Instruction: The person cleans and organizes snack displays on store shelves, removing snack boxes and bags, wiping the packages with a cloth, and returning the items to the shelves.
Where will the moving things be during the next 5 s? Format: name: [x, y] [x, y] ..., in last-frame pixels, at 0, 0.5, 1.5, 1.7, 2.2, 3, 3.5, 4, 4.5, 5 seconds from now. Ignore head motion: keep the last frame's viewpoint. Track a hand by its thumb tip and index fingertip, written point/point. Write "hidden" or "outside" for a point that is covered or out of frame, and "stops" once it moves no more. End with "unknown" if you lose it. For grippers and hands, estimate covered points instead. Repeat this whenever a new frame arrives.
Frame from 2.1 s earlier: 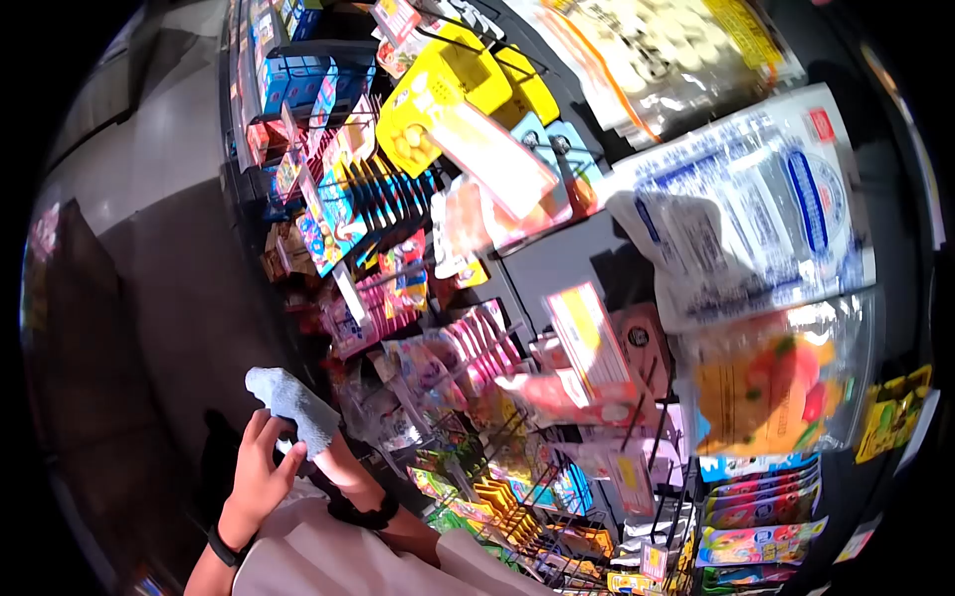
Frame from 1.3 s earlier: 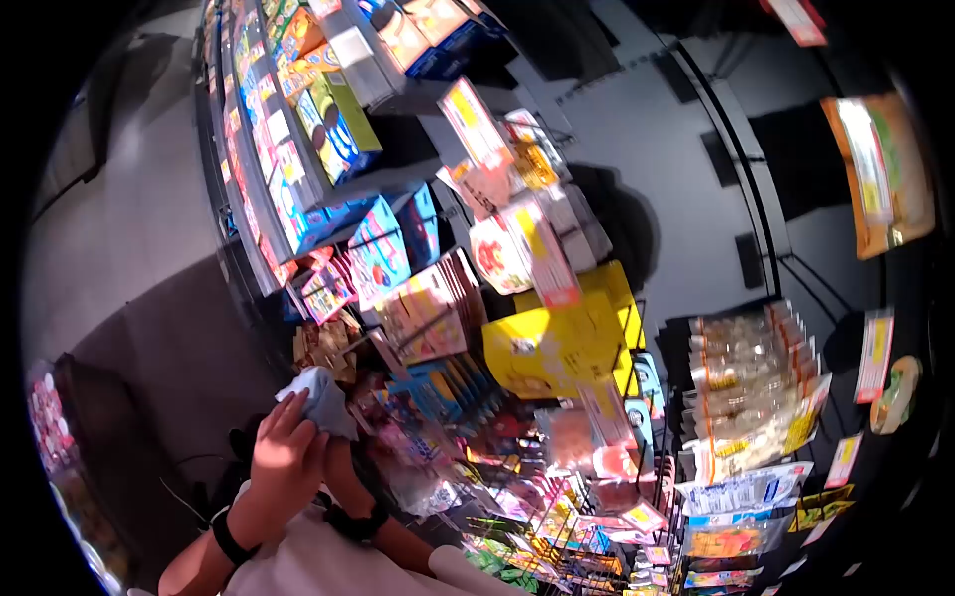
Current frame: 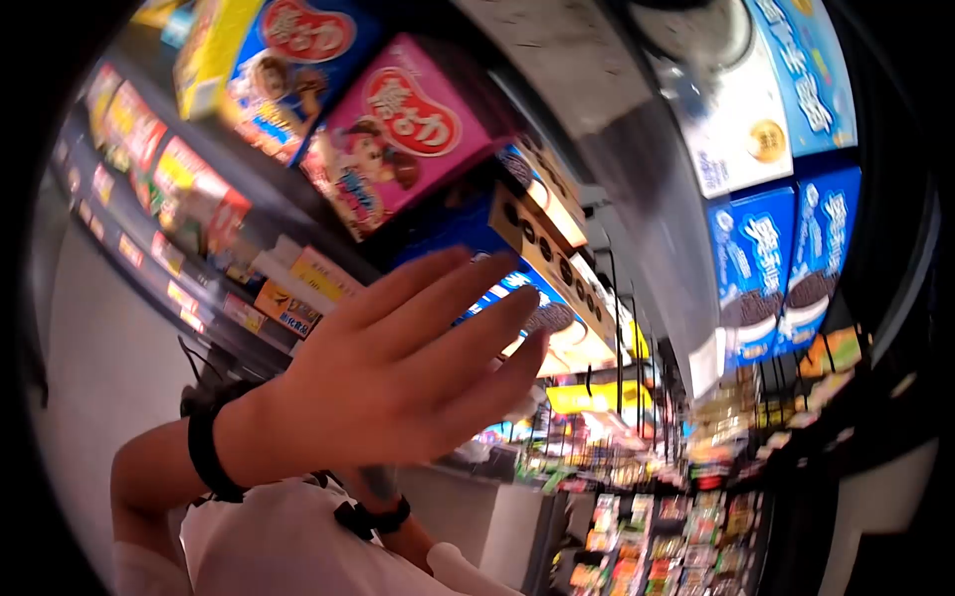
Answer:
light blue-gray cloth: [373, 480] [319, 474] [306, 515] [370, 510] [354, 488] [391, 512] [351, 500] [357, 505] [450, 513] [458, 543]
blue and peach Oreo box: [534, 268] [564, 315] [327, 443] [276, 452] [241, 439] [288, 452] [310, 426] [325, 441] [438, 439] [565, 325]
left hand: [489, 374]/[521, 342] [529, 293]/[564, 272] [274, 499]/[280, 438] [233, 480]/[257, 457] [193, 460]/[228, 447] [250, 506]/[258, 450] [276, 487]/[271, 436] [298, 472]/[304, 466] [386, 504]/[432, 440] [526, 349]/[628, 362]
right hand: [335, 430]/[343, 399] [318, 472]/[340, 453] [298, 495]/[326, 483] [295, 483]/[322, 472] [282, 474]/[306, 464] [309, 479]/[324, 473] [363, 455]/[372, 453] [360, 474]/[359, 471] [454, 478]/[446, 480] [469, 516]/[462, 532]

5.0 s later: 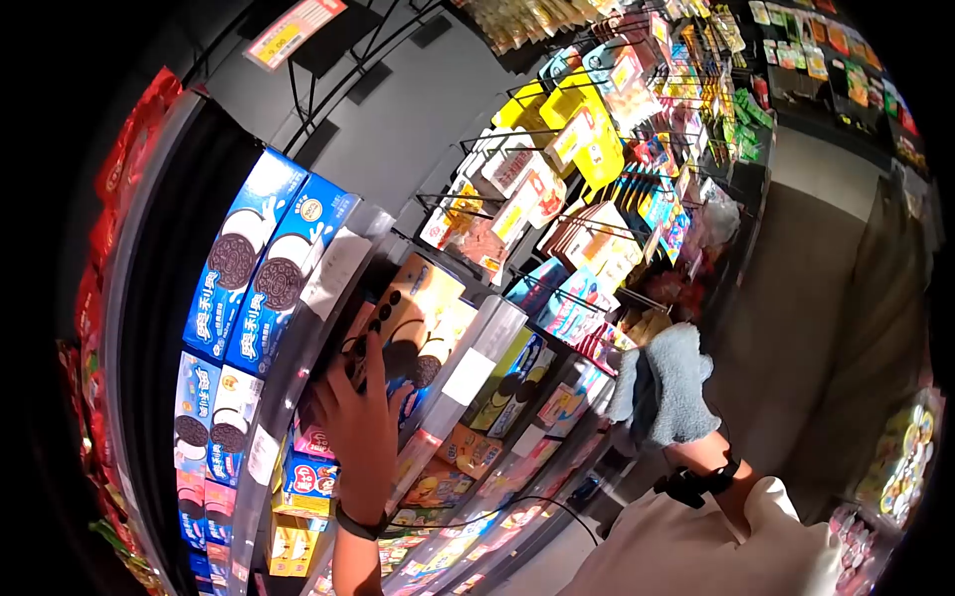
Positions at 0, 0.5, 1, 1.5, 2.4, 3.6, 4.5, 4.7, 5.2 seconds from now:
light blue-gray cloth: [664, 387] [665, 429] [573, 468] [525, 501] [456, 574] [609, 482] [626, 416] [603, 439] [629, 439]
blue and green Oreo box: [504, 380] [504, 380] [504, 380] [504, 380] [504, 380] [504, 380] [573, 426] [567, 422] [568, 462]
left hand: [393, 389]/[367, 337] [378, 389]/[368, 343] [596, 531]/[590, 520] [550, 553]/[545, 535] [447, 564]/[434, 552] [503, 417]/[481, 380] [575, 492]/[560, 457] [560, 483]/[554, 446] [530, 476]/[586, 488]
right hand: [631, 369]/[649, 381] [631, 435]/[641, 435] [552, 465]/[552, 462] [514, 504]/[504, 501] [453, 579]/[455, 565] [591, 468]/[597, 467] [613, 398]/[623, 381] [595, 418]/[605, 403] [601, 415]/[607, 405]

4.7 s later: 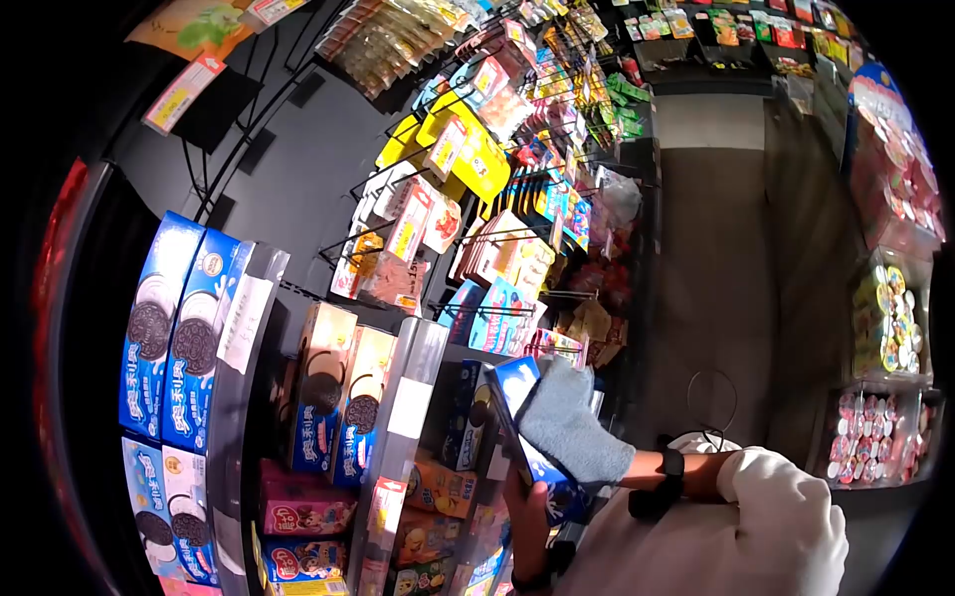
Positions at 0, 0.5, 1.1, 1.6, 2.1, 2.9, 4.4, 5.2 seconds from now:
light blue-gray cloth: [570, 425] [596, 414] [577, 420] [590, 420] [598, 415] [561, 428] [585, 419] [628, 368]
blue and green Oreo box: [528, 425] [544, 462] [545, 462] [537, 470] [548, 428] [489, 399] [457, 409] [457, 409]
left hand: [545, 486]/[525, 452] [510, 488]/[574, 481] [572, 499]/[542, 477] [507, 503]/[564, 484] [560, 471]/[545, 440] [493, 445]/[454, 425] [600, 459]/[588, 468] [617, 401]/[607, 414]
right hand: [554, 407]/[558, 389] [558, 401]/[560, 388] [558, 410]/[570, 399] [586, 396]/[593, 358] [574, 421]/[579, 405] [578, 404]/[579, 405] [564, 418]/[565, 405] [599, 388]/[603, 376]

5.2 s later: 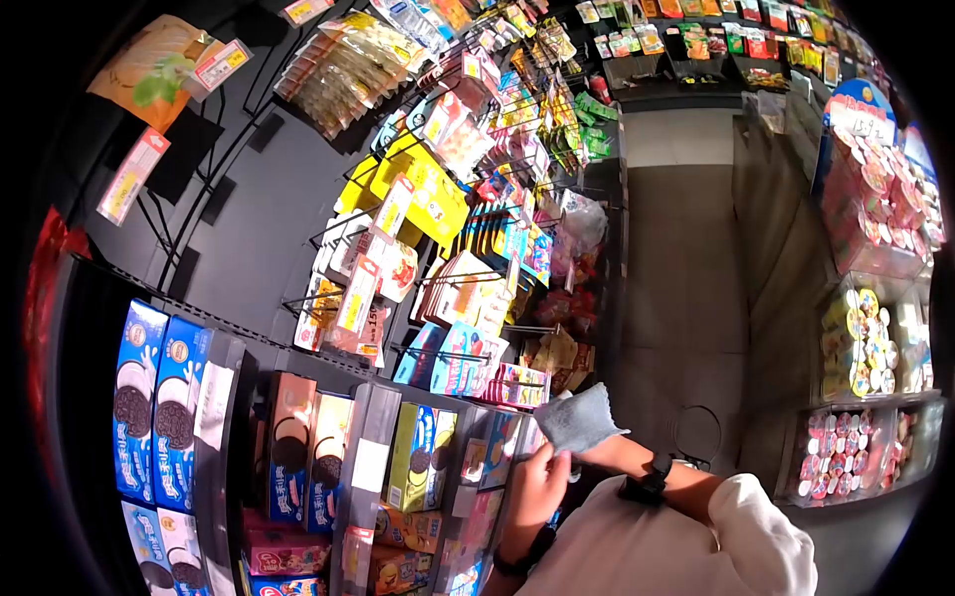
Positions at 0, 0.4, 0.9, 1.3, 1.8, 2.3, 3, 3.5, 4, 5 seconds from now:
light blue-gray cloth: [577, 420] [605, 373] [585, 249] [613, 213] [623, 168] [647, 185] [603, 197] [589, 245] [586, 244] [586, 229]
yellow snack pouch: [425, 194] [425, 194] [425, 194] [419, 194] [433, 188] [530, 144] [532, 160] [502, 214] [498, 225] [520, 229]
left hand: [565, 453]/[557, 464] [619, 402]/[613, 401] [447, 228]/[422, 233] [428, 208]/[409, 218] [439, 211]/[448, 214] [516, 173]/[522, 177] [548, 214]/[545, 208] [528, 260]/[523, 252] [517, 272]/[524, 268] [532, 273]/[530, 264]
right hand: [549, 440]/[554, 428] [575, 375]/[579, 370] [564, 262]/[554, 257] [596, 231]/[583, 223] [613, 188]/[603, 187] [622, 197]/[612, 195] [585, 236]/[572, 238] [587, 290]/[574, 292] [595, 295]/[581, 295] [564, 262]/[555, 256]

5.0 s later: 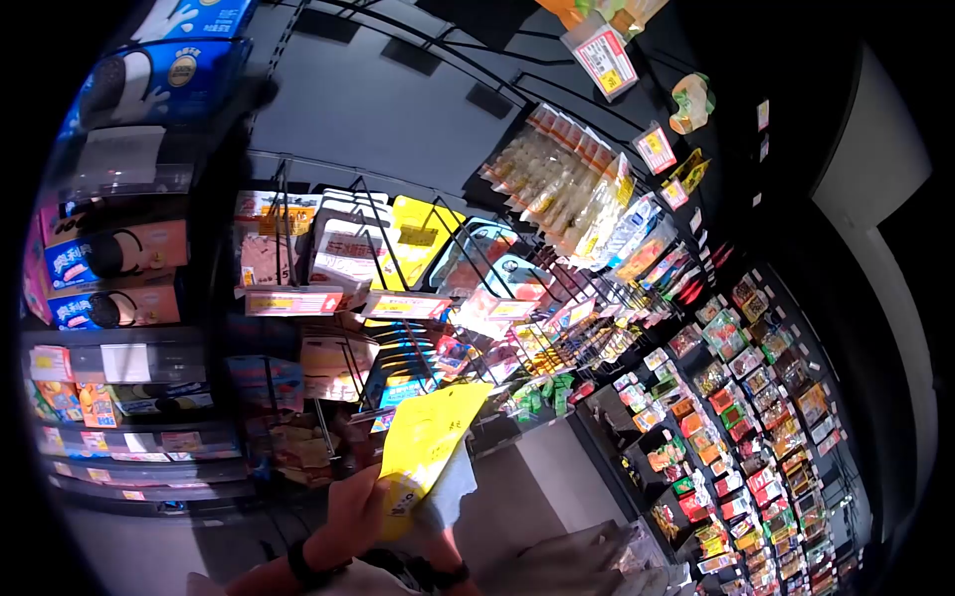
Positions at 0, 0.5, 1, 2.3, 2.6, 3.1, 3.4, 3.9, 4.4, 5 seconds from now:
light blue-gray cloth: [448, 492] [464, 531] [433, 529] [496, 416] [509, 410] [498, 390] [471, 379] [462, 418] [340, 529] outside
yellow snack pouch: [425, 451] [411, 475] [396, 471] [471, 340] [482, 334] [471, 330] [459, 321] [451, 328] stops
left hand: [386, 483]/[394, 472] [373, 452]/[383, 457] [375, 457]/[386, 460] [434, 365]/[437, 355] [443, 363]/[445, 355] [436, 344]/[433, 352] [419, 333]/[415, 323] [375, 432]/[361, 397] [348, 570]/[347, 546] outside
right hand: [407, 484]/[409, 468] [430, 495]/[430, 478] [383, 500]/[384, 484] [500, 394]/[488, 389] [511, 394]/[501, 389] [499, 374]/[486, 368] [482, 358]/[471, 354] [501, 413]/[487, 398] [388, 547]/[359, 525] outside

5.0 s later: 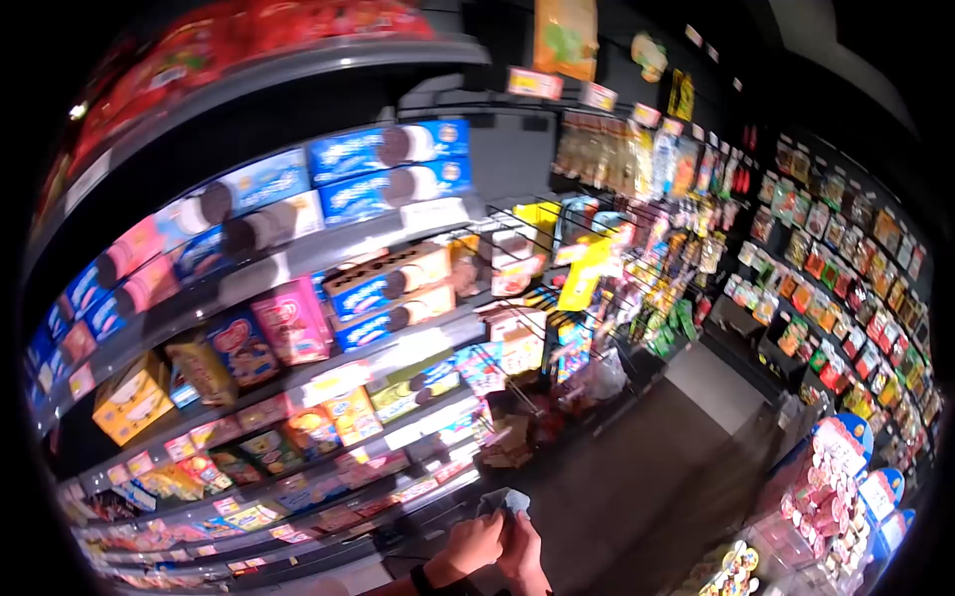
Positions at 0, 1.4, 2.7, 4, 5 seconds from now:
light blue-gray cloth: [504, 504] outside hidden [134, 591] hidden
left hand: [501, 529]/[497, 518] outside unknown
right hand: [521, 514]/[502, 505] outside unknown

